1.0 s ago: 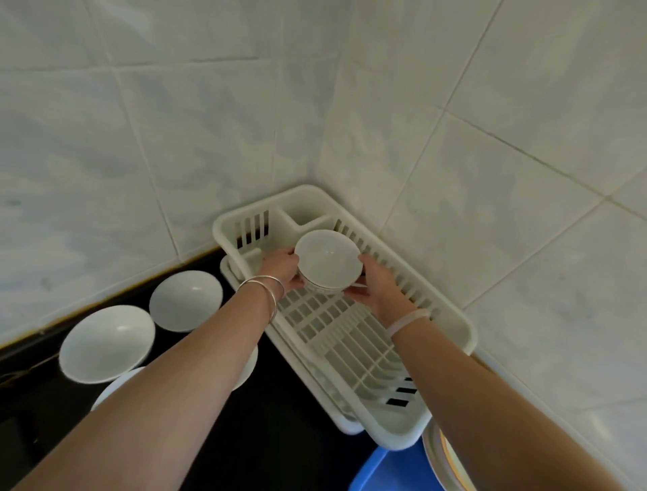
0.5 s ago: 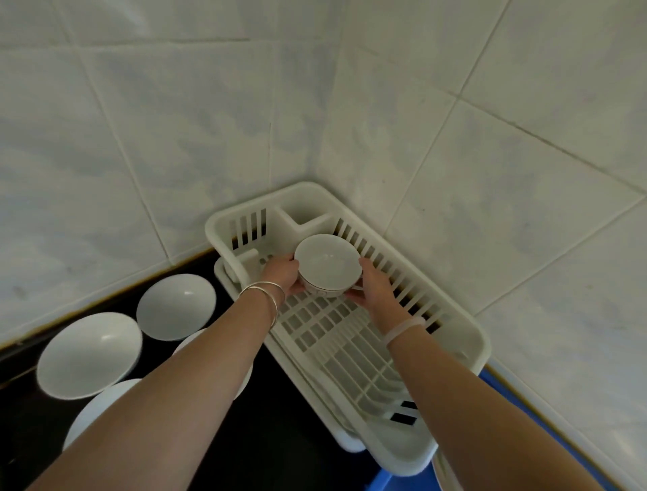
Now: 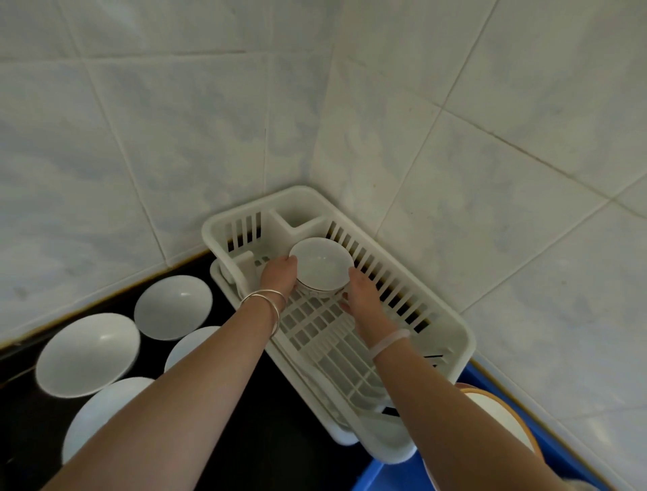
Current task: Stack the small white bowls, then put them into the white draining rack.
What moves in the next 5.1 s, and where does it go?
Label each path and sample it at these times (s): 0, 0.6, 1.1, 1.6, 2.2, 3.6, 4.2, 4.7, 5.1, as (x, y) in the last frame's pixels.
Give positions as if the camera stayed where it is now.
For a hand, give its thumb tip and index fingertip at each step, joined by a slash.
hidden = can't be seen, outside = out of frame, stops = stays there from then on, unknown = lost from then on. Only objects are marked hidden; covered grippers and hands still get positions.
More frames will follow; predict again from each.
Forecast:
small white bowl: (99, 413) (99, 413) (116, 436) (121, 432) (109, 472) (155, 424) (370, 325) (384, 341) (382, 344)
small white bowl: (190, 347) (190, 347) (190, 347) (207, 368) (112, 431) (156, 385) (375, 299) (388, 321) (384, 324)
left hand: (293, 262)/(297, 265) (232, 316)/(236, 299) (82, 475)/(63, 431) (79, 472)/(68, 433) (47, 455)/(70, 433) (102, 408)/(105, 368) (342, 297)/(347, 282) (360, 321)/(364, 307) (355, 323)/(360, 309)
right hand: (352, 268)/(341, 271) (281, 314)/(267, 317) (225, 391)/(238, 387) (232, 397)/(232, 384) (161, 417)/(159, 421) (199, 396)/(204, 356) (401, 293)/(401, 301) (404, 304)/(408, 313) (404, 303)/(407, 312)

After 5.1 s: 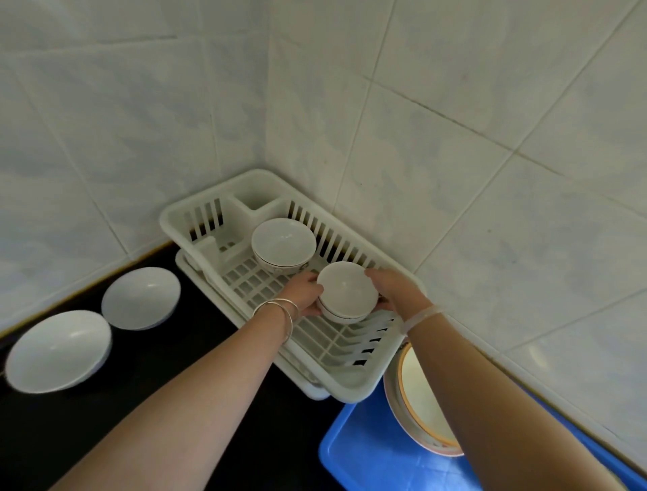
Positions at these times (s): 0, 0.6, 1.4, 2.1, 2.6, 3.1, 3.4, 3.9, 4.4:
small white bowl: (58, 351) (58, 351) (58, 351) (55, 351) (59, 373) (66, 371) (63, 369) (145, 304) (278, 295)
small greyish-white bowl: (141, 298) (141, 298) (141, 298) (111, 293) (62, 341) (65, 342) (66, 343) (143, 276) (279, 274)
left hand: (319, 292)/(324, 280) (297, 268)/(306, 270) (36, 385)/outside (34, 382)/(13, 363) (3, 372)/(14, 359) (16, 373)/(11, 357) (10, 371)/(12, 351) (80, 286)/(85, 260) (250, 257)/(260, 258)
right hand: (363, 269)/(368, 277) (355, 249)/(349, 271) (159, 311)/(173, 325) (141, 303)/(142, 301) (93, 329)/(104, 327) (98, 335)/(110, 325) (91, 344)/(99, 325) (174, 263)/(184, 263) (304, 271)/(303, 280)

